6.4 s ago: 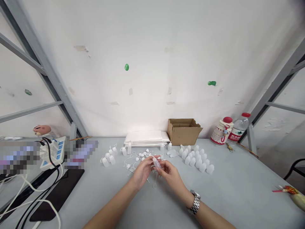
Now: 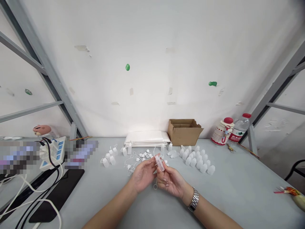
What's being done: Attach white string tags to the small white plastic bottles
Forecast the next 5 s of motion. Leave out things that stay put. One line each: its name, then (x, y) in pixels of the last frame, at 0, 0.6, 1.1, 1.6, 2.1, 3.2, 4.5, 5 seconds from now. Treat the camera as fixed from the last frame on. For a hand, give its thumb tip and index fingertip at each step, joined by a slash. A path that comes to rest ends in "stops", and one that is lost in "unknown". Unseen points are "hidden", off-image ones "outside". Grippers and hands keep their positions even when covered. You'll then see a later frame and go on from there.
small white plastic bottle: (160, 164) (159, 165) (159, 165) (167, 155) (166, 156) (158, 164) stops
white cap-like string tag: (157, 157) (156, 159) (156, 159) (144, 159) hidden hidden hidden hidden
white cap-like string tag: hidden hidden hidden (147, 178) (148, 177) (152, 159) stops
left hand: (154, 161)/(159, 156) (153, 159)/(158, 155) (154, 161)/(159, 156) (147, 161)/(144, 158) (148, 180)/(151, 179) (151, 157)/(152, 157) (156, 161)/(156, 158) (152, 158)/(154, 154)
right hand: (162, 162)/(160, 172) (162, 163)/(157, 173) (162, 163)/(158, 173) (170, 156)/(164, 161) (169, 156)/(164, 161) (157, 169)/(155, 162) (157, 172)/(155, 168) (157, 170)/(156, 166)

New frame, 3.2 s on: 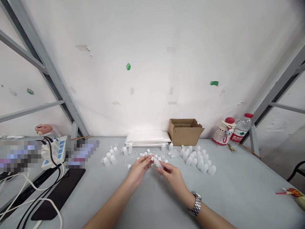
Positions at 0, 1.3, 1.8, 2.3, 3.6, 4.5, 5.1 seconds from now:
small white plastic bottle: (158, 164) (158, 167) (156, 166) (159, 165) (157, 167) (164, 157) (157, 164)
white cap-like string tag: (153, 158) (154, 160) (152, 159) (155, 160) (152, 160) (142, 173) (143, 174)
left hand: (152, 157)/(152, 156) (156, 161)/(157, 158) (153, 158)/(154, 154) (155, 158)/(154, 153) (155, 159)/(151, 154) (151, 155)/(151, 155) (147, 153)/(149, 153)
right hand: (157, 168)/(155, 162) (157, 171)/(156, 168) (157, 170)/(156, 165) (159, 166)/(161, 167) (160, 166)/(156, 175) (167, 156)/(164, 166) (160, 161)/(161, 172)

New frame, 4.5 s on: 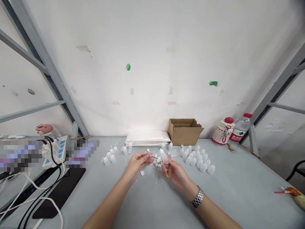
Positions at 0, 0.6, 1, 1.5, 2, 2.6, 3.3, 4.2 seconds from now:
small white plastic bottle: (164, 156) (157, 163) (156, 164) (156, 164) (156, 163) (156, 163) (156, 165) (161, 164)
left hand: (150, 154)/(151, 155) (146, 153)/(149, 152) (147, 153)/(149, 153) (148, 154)/(149, 153) (149, 154)/(151, 153) (150, 155)/(151, 154) (153, 159)/(154, 157) (161, 170)/(160, 168)
right hand: (167, 156)/(163, 165) (160, 161)/(161, 171) (159, 162)/(161, 172) (160, 163)/(161, 173) (161, 162)/(162, 171) (161, 162)/(162, 171) (159, 164)/(163, 172) (164, 159)/(162, 156)

